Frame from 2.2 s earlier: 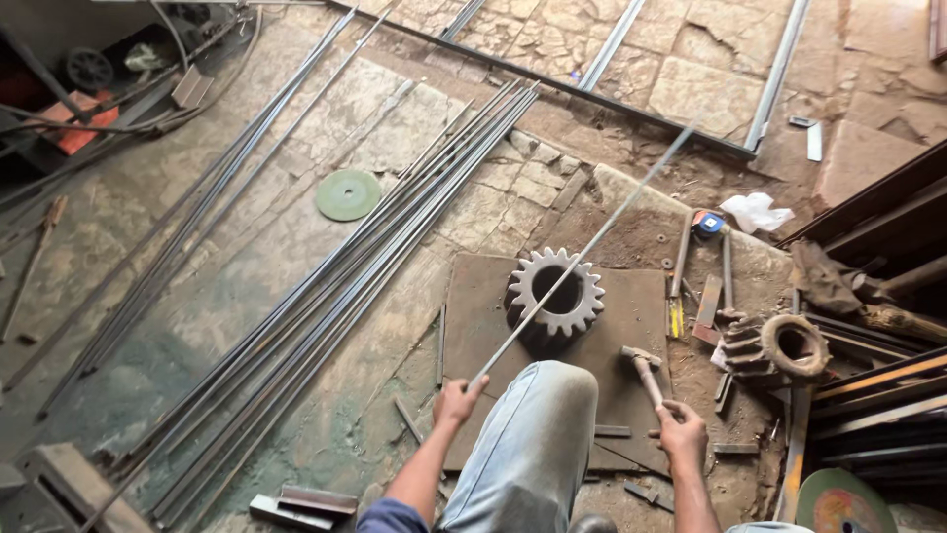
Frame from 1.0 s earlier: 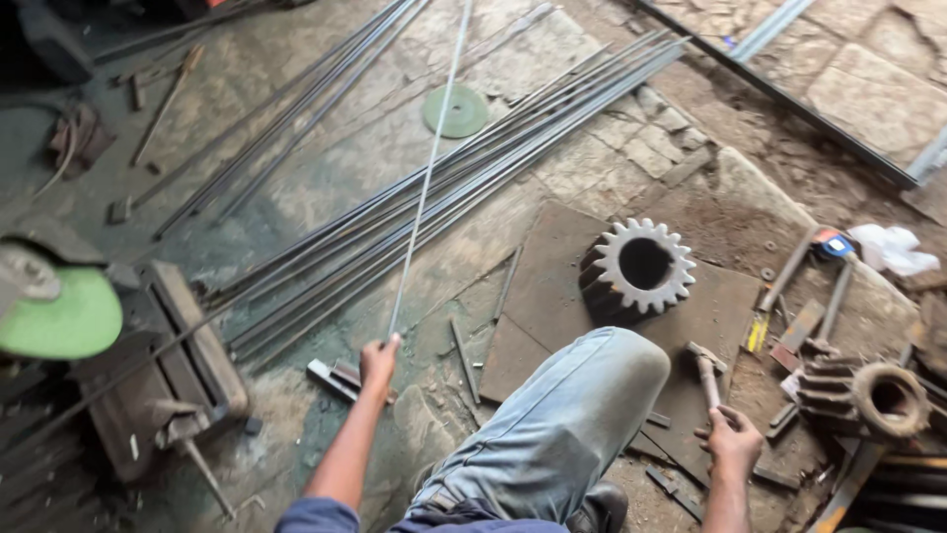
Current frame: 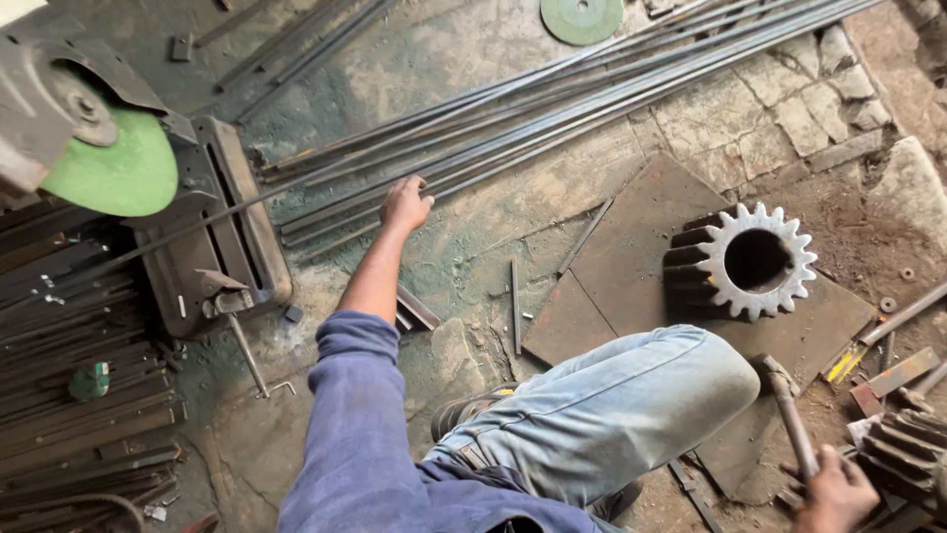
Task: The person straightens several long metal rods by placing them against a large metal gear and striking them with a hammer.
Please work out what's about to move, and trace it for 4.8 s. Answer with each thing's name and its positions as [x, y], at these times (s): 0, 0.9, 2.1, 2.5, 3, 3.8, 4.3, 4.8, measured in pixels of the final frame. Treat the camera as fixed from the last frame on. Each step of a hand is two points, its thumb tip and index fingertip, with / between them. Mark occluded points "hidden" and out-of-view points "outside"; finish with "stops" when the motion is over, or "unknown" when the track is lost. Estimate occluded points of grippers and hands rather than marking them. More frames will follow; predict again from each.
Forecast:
hammer: [789, 412] [797, 446] [772, 424] [784, 422] [779, 419] [762, 415] [774, 421] [766, 415]
long thin metal rod: [592, 129] [593, 161] [837, 246] [816, 249] [802, 256] outside [919, 281] outside
left hand: [431, 197]/[422, 181] [461, 225]/[446, 218] [657, 283]/[651, 281] [592, 292]/[604, 278] [576, 299]/[577, 281] outside [694, 321]/[745, 273] outside
right hand: [827, 435]/[820, 443] [830, 462]/[824, 466] [788, 441]/[782, 442] [797, 432]/[787, 433] [790, 432]/[781, 432] [779, 426]/[769, 427] [787, 430]/[777, 429] [779, 429]/[772, 429]

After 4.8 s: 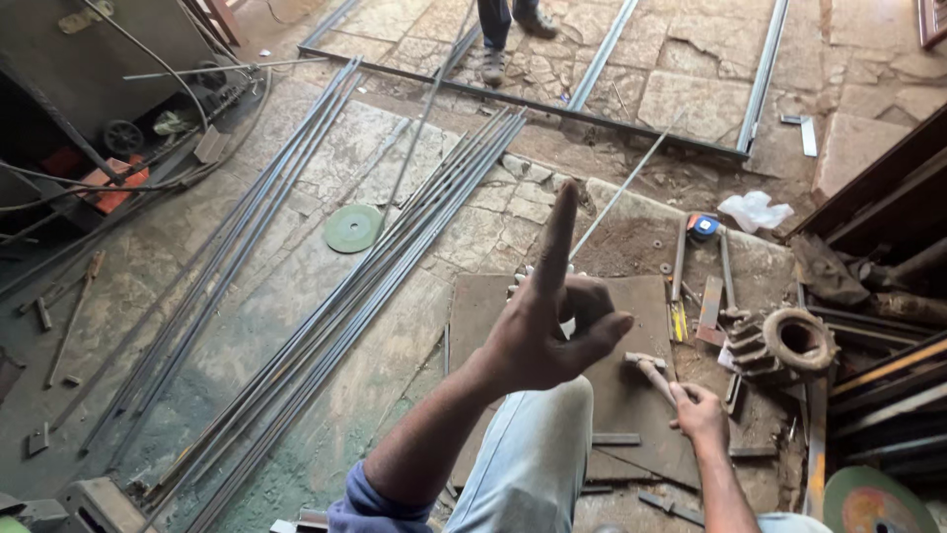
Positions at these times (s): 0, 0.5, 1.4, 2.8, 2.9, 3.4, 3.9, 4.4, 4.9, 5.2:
long thin metal rod: [580, 244] [580, 244] [593, 227] [623, 248] [646, 242] [693, 200] [652, 229] [556, 303] [583, 328] [541, 355]
left hand: [619, 320]/[553, 194] [584, 316]/[465, 205] [515, 325]/[498, 274] [564, 395]/[573, 394] [624, 362]/[632, 373] [723, 283]/[751, 314] [643, 300]/[667, 307] [441, 493]/[445, 496] [544, 363]/[540, 377] [525, 367]/[527, 380]
right hand: [673, 385]/[676, 388] [671, 380]/[673, 383] [671, 376]/[673, 380] [673, 387]/[674, 390] [670, 384]/[672, 387] [673, 396]/[678, 390] [677, 395]/[679, 398] [671, 399]/[678, 399] [677, 407]/[680, 408] [644, 425]/[661, 411]

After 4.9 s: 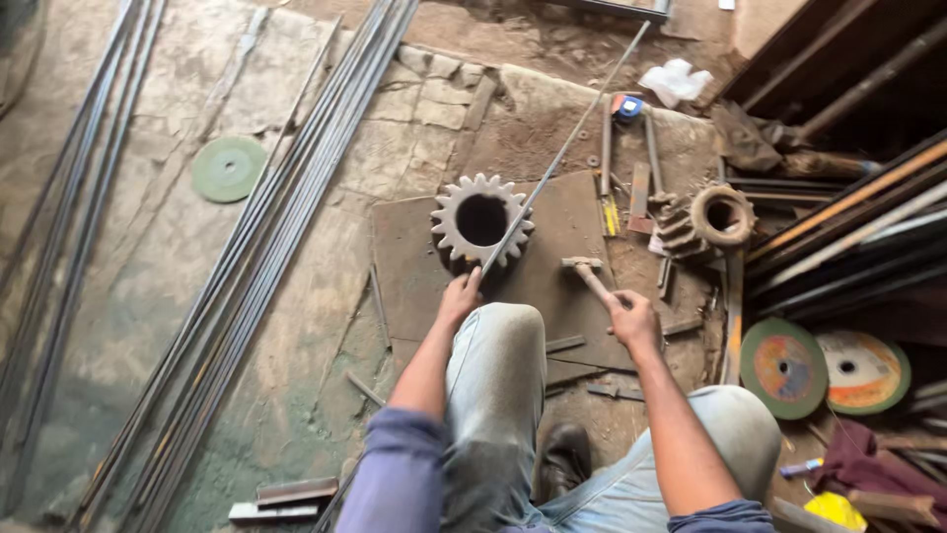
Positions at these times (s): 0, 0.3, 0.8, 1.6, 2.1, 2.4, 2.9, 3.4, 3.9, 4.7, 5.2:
hammer: [596, 286] [583, 286] [575, 283] [553, 203] [548, 211] [622, 144] [548, 167] [552, 227] [572, 284] stops
long thin metal rod: [511, 230] [471, 265] [428, 309] [400, 377] [384, 410] [370, 426] [376, 418] [382, 409] [431, 291] [449, 231] [489, 162]
left hand: [476, 273]/[473, 286] [458, 281]/[462, 292] [427, 310]/[424, 312] [388, 399]/[382, 395] [353, 464]/[348, 459] [296, 528]/outside outside outside [382, 404]/[369, 385] [356, 428]/[361, 428] [444, 302]/[449, 312]
right hand: [607, 294]/[609, 294] [578, 314]/[592, 298] [574, 303]/[564, 324] [569, 269]/[566, 262] [567, 266]/[558, 284] [596, 222]/[587, 209] [561, 219]/[555, 226] [566, 266]/[570, 280] [584, 315]/[592, 316] stops

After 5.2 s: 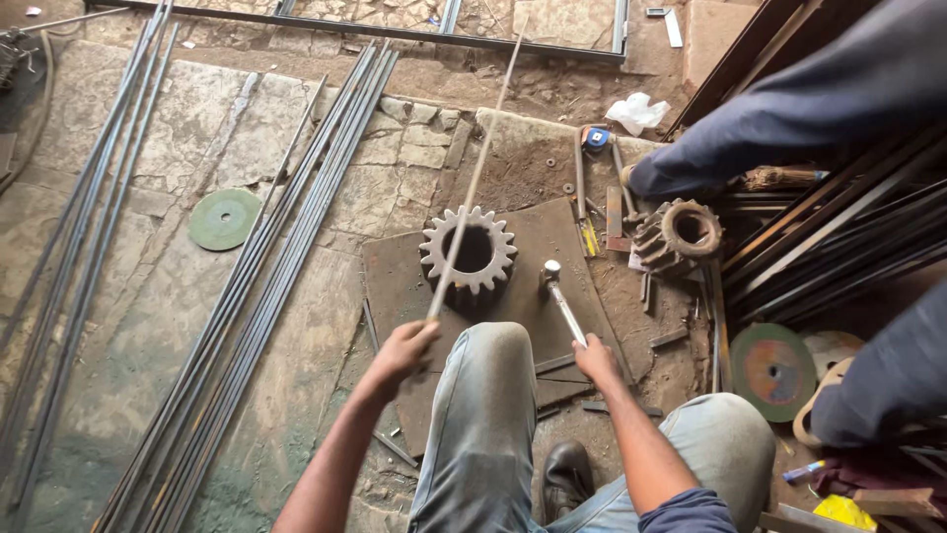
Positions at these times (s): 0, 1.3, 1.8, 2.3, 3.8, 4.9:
hammer: [564, 303] [567, 303] [565, 303] [565, 305] [508, 279] [525, 294]
long thin metal rod: [471, 192] [496, 174] [457, 266] [460, 290] [397, 400] [493, 197]
left hand: [437, 326]/[442, 336] [484, 272]/[491, 283] [394, 481]/[394, 508] [445, 325]/[440, 319] [330, 515]/outside [466, 302]/[473, 312]
right hand: [573, 338]/[583, 338] [575, 338]/[585, 338] [577, 340]/[587, 341] [580, 349]/[590, 344] [536, 313]/[542, 319] [547, 330]/[556, 340]

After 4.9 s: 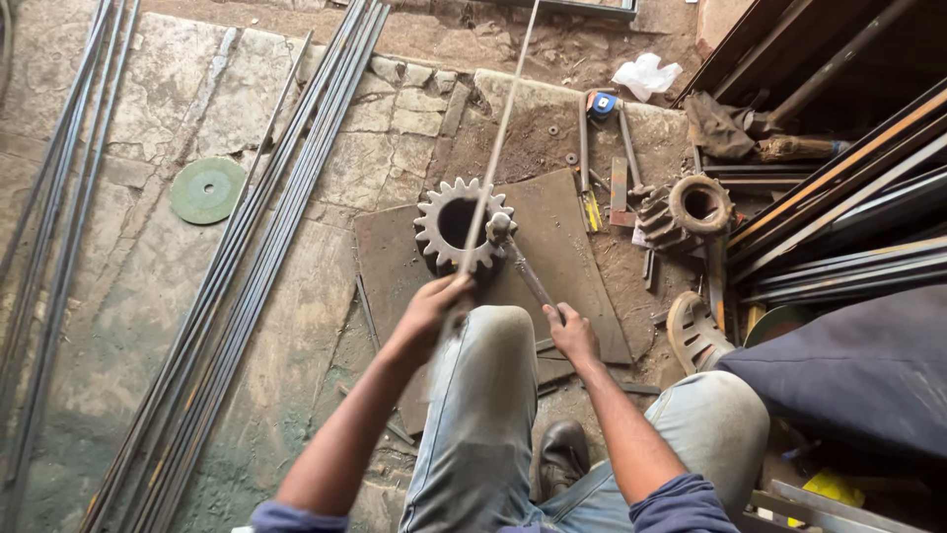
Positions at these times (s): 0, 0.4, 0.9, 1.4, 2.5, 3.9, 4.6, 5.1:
hammer: [525, 269] [509, 251] [528, 279] [523, 273] [515, 209] [536, 270] stops
long thin metal rod: [493, 170] [591, 133] [569, 134] [450, 239] [409, 306] [411, 304] [418, 282] [454, 201]
left hand: [464, 281]/[471, 291] [588, 155]/[624, 169] [564, 159]/[598, 176] [385, 430]/[389, 449] [379, 377]/[384, 384] [356, 459]/[364, 459] [352, 449]/[360, 460] [409, 347]/[411, 339]
right hand: [547, 307]/[555, 316] [547, 311]/[554, 312] [546, 310]/[553, 316] [544, 307]/[551, 312] [535, 276]/[525, 289] [555, 302]/[567, 321] [549, 306]/[560, 316] [549, 309]/[559, 324]

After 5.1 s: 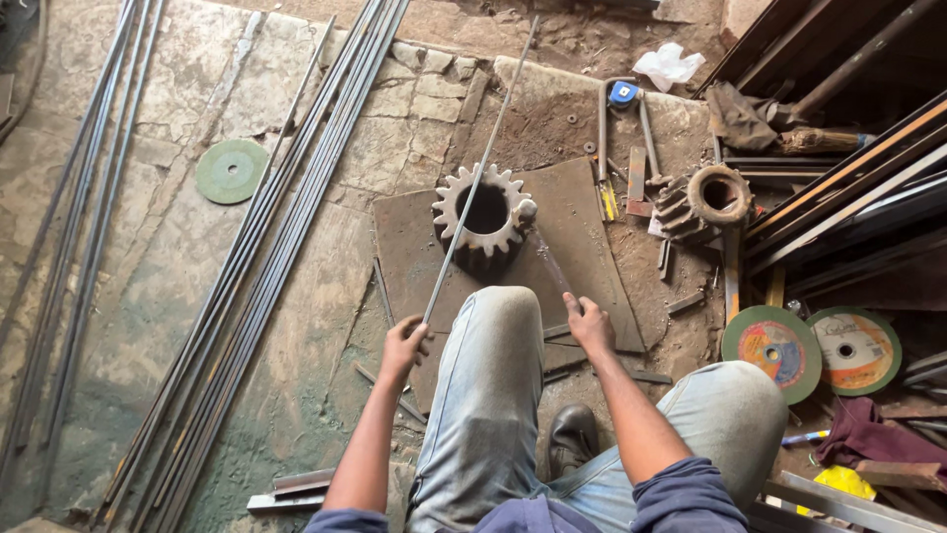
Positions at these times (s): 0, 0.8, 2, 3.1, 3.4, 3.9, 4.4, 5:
hammer: [547, 259] [544, 255] [536, 245] [534, 187] [488, 217] [498, 211] [560, 248] [543, 233]
long thin metal rod: [473, 185] [480, 185] [631, 130] [430, 247] [432, 255] [425, 268] [466, 201] [594, 142]
left hand: [424, 330]/[426, 322] [393, 387]/[390, 392] [632, 155]/[666, 187] [370, 408]/[367, 416] [372, 414]/[368, 424] [360, 436]/[357, 445] [424, 331]/[424, 329] [596, 248]/[622, 199]
right hand: [566, 297]/[575, 312] [563, 296]/[571, 311] [566, 310]/[573, 312] [555, 257]/[548, 267] [515, 248]/[529, 260] [523, 250]/[532, 265] [569, 291]/[581, 302] [566, 304]/[576, 308]

